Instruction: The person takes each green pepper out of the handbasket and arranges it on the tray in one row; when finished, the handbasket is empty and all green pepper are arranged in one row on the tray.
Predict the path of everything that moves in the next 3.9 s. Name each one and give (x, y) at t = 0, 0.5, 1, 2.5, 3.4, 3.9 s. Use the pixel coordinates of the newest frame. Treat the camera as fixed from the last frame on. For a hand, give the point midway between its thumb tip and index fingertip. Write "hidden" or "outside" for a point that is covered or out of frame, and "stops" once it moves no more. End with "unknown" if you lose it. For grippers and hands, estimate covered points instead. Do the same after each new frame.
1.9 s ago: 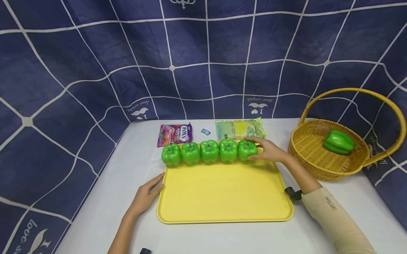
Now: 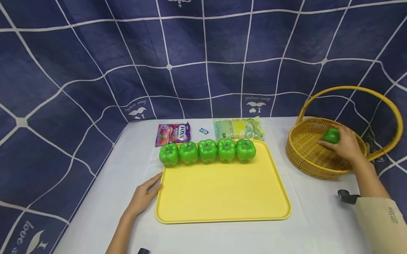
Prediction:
green bell pepper: (333, 137) (331, 138) (325, 142) (297, 140) (267, 148) (265, 148)
right hand: (328, 132) (331, 131) (325, 140) (296, 141) (265, 145) (263, 146)

